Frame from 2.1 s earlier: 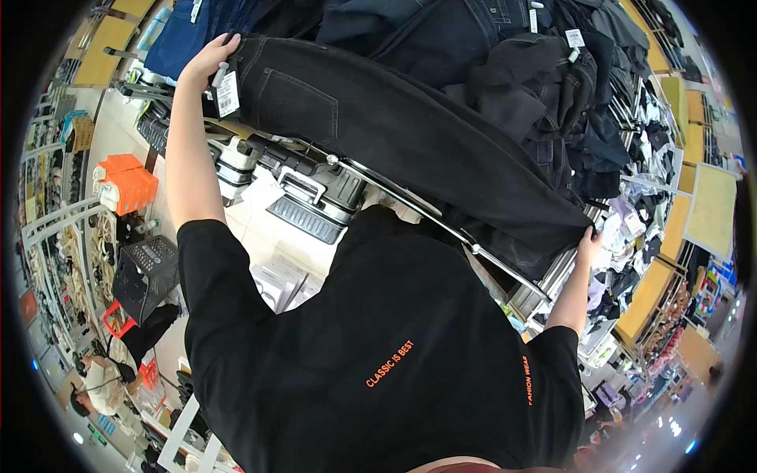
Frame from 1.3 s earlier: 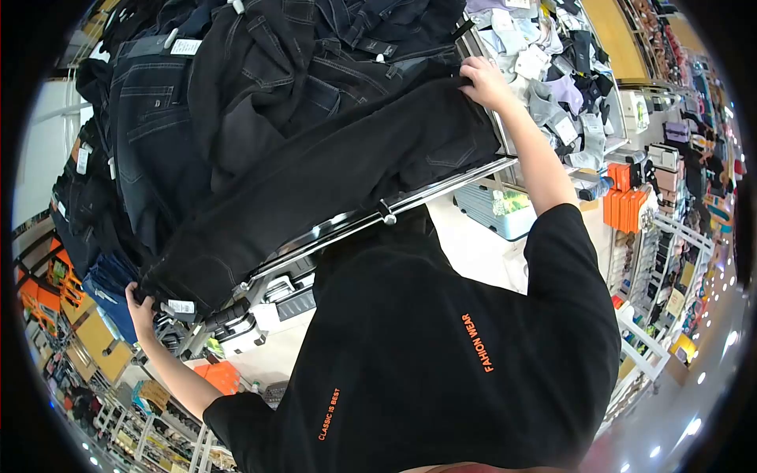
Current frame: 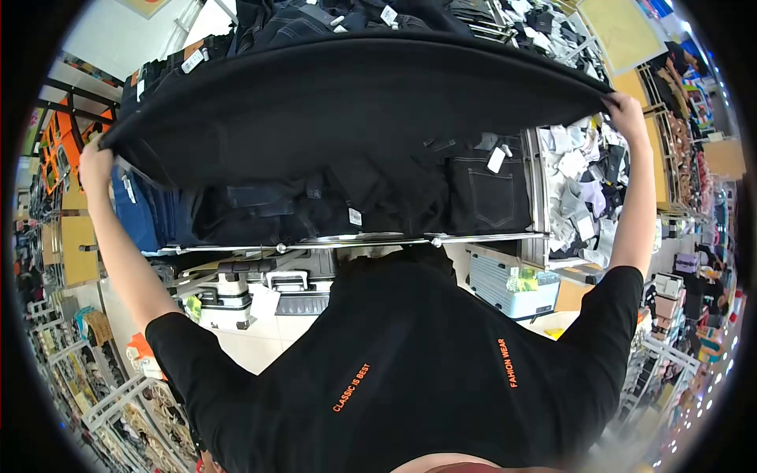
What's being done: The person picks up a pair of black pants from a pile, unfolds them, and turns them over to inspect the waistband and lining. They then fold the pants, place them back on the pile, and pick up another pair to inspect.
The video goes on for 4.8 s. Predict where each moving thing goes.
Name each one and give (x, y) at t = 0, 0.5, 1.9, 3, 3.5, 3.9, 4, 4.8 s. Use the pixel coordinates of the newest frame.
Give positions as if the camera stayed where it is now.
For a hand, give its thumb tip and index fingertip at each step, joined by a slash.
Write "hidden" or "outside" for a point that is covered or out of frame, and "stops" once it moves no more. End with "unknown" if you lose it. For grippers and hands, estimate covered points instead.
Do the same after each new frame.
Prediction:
black jeans with leather waist patch: (355, 101) (342, 157) (393, 197) (508, 86) (450, 132) (487, 151) (513, 158) (506, 160)
left hand: (103, 148)/(102, 130) (154, 232)/(145, 225) (170, 238)/(179, 234) unknown
right hand: (605, 101)/(607, 99) (561, 172)/(562, 167) (516, 175)/(514, 185) (614, 150)/(613, 140) (592, 206)/(591, 194) (603, 203)/(602, 199) (605, 205)/(605, 204) (548, 231)/(547, 215)

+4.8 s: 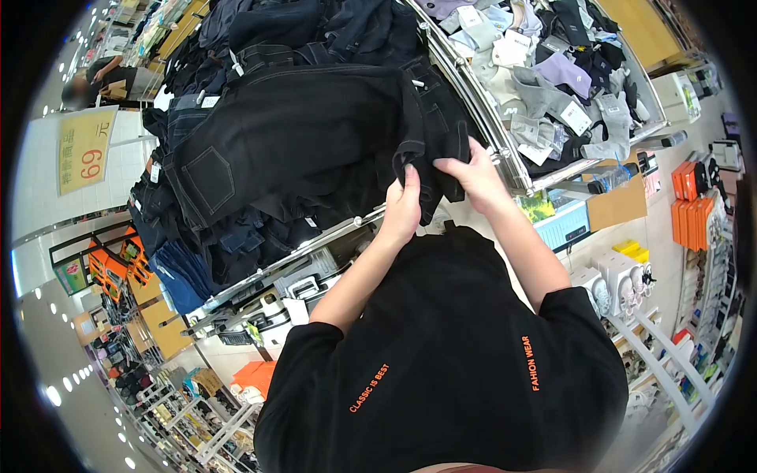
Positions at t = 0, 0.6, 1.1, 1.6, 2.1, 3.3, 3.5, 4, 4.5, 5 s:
black jeans with leather waist patch: (319, 128) (342, 118) (326, 118) (343, 121) (336, 119) (280, 121) (297, 105) (294, 125) (295, 115) (319, 112)
left hand: (408, 164)/(428, 169) (531, 97)/(510, 77) (507, 27)/(489, 27) (524, 43)/(514, 40) (464, 174)/(470, 162) (285, 175)/(257, 141) (281, 157)/(262, 125) (227, 106)/(222, 91) (220, 107)/(220, 99) (235, 92)/(236, 96)
right hand: (439, 163)/(441, 140) (525, 118)/(519, 113) (533, 104)/(531, 100) (539, 98)/(533, 92) (523, 103)/(506, 106) (528, 47)/(514, 45) (570, 55)/(558, 51) (582, 82)/(567, 77) (583, 81)/(567, 75) (578, 82)/(558, 74)

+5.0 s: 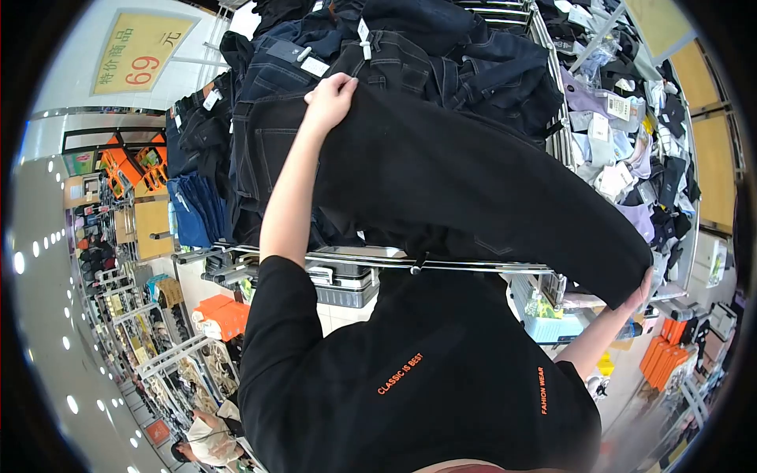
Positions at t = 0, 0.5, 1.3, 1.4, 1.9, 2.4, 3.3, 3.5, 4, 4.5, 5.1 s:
black jeans with leather waist patch: (444, 171) (459, 176) (387, 176) (366, 166) (318, 153) (334, 150) (356, 153) (359, 159) (363, 163) (345, 158) (328, 154)
left hand: (356, 83)/(353, 85) (382, 90)/(354, 68) (336, 185)/(357, 161) (338, 190)/(363, 163) (345, 196)/(328, 176) (342, 192)/(337, 190) (344, 199)/(327, 202) (384, 210)/(358, 194) (384, 216)/(352, 189) (238, 124)/(230, 119) (221, 112)/(227, 115)
right hand: (647, 268)/(639, 249) (630, 260)/(629, 232) (581, 185)/(584, 147) (473, 164)/(465, 129) (341, 148)/(348, 128) (359, 129)/(337, 106) (489, 106)/(503, 105) (492, 148)/(519, 136) (504, 153)/(495, 142) (495, 151)/(494, 139) (502, 148)/(507, 136)

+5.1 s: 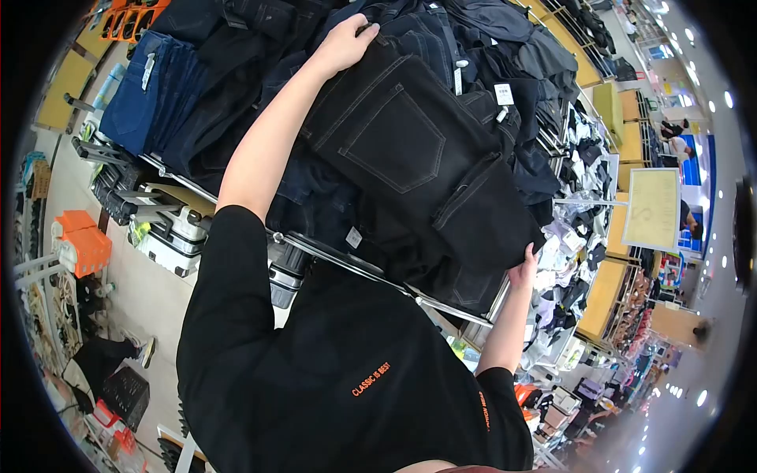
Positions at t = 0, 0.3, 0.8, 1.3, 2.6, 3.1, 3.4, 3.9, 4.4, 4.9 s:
black jeans with leather waist patch: (426, 166) (419, 165) (439, 162) (469, 181) (571, 284) (619, 325) (605, 329) (568, 339) (549, 314) (509, 293)
left hand: (376, 26)/(366, 31) (367, 15)/(377, 24) (378, 56)/(378, 54) (360, 79)/(371, 68) (508, 234)/(531, 184) (629, 298)/(660, 259) (610, 313)/(626, 291) (544, 320)/(564, 267) (531, 267)/(533, 263) (484, 255)/(465, 248)
right hand: (531, 243)/(531, 234) (529, 249)/(528, 241) (538, 249)/(536, 243) (614, 240)/(611, 226) (467, 275)/(502, 270) (567, 336)/(617, 329) (579, 327)/(600, 331) (578, 329)/(583, 318) (580, 306)/(578, 292) (519, 292)/(512, 285)

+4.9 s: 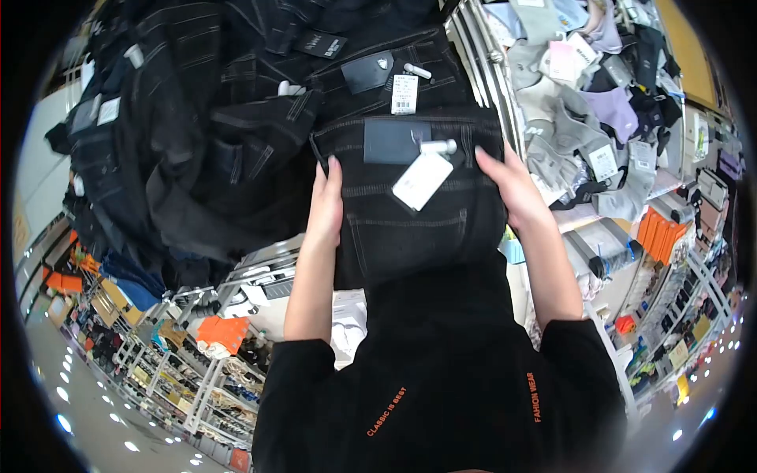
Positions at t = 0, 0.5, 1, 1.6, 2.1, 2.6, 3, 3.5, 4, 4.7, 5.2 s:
black jeans with leather waist patch: (412, 195) (410, 179) (397, 142) (389, 136) (391, 130) (395, 126) (392, 130) (408, 130) stops
black jeans with gray lining: (195, 130) (195, 130) (195, 130) (195, 130) (195, 130) (195, 130) (195, 130) (195, 130) (198, 134) (208, 159) (202, 184)
left hand: (332, 156)/(330, 152) (360, 147)/(346, 124) (319, 101)/(309, 105) (310, 82)/(295, 86) (369, 229)/(340, 233) (372, 222)/(347, 215) (373, 226)/(349, 215) (218, 268)/(181, 262) (174, 245)/(158, 224) (164, 246)/(167, 221) (138, 245)/(134, 227)
right hand: (478, 147)/(475, 129) (473, 152)/(478, 127) (432, 60)/(448, 44) (426, 36)/(454, 10) (452, 197)/(472, 166) (461, 196)/(469, 185) (400, 238)/(418, 231) (228, 215)/(214, 159) (148, 189)/(139, 178) (170, 316)/(163, 311) (175, 311)/(177, 297)

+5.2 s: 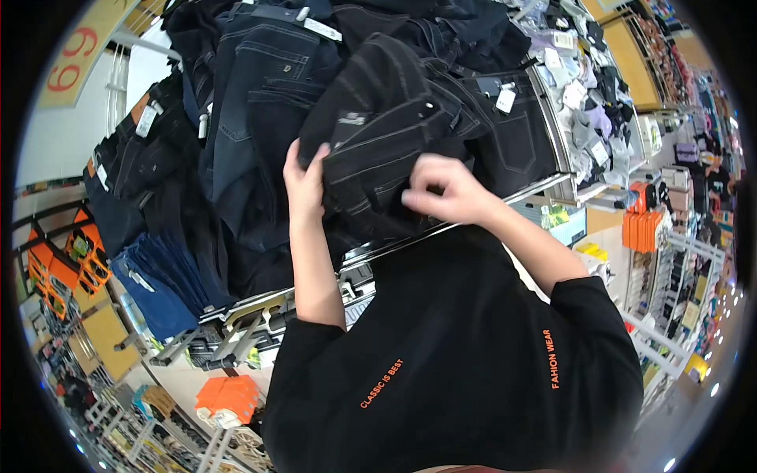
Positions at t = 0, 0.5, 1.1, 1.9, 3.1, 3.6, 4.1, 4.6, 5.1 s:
black jeans with gray lining: (378, 136) (350, 170) (356, 152) (377, 171) (545, 148) (541, 156) (534, 169) (515, 182) (501, 217)
left hand: (327, 147)/(317, 133) (325, 198)/(306, 169) (428, 193)/(383, 140) (475, 216)/(405, 148) (570, 187)/(552, 138) (580, 195)/(555, 144) (522, 181)/(529, 169) (530, 192)/(527, 188) (452, 262)/(466, 245)
right hand: (412, 204)/(411, 193) (346, 200)/(329, 170) (419, 175)/(405, 145) (460, 211)/(447, 141) (601, 138)/(604, 140) (592, 153)/(588, 145) (595, 152)/(581, 152) (561, 169)/(569, 140) (576, 173)/(559, 179)

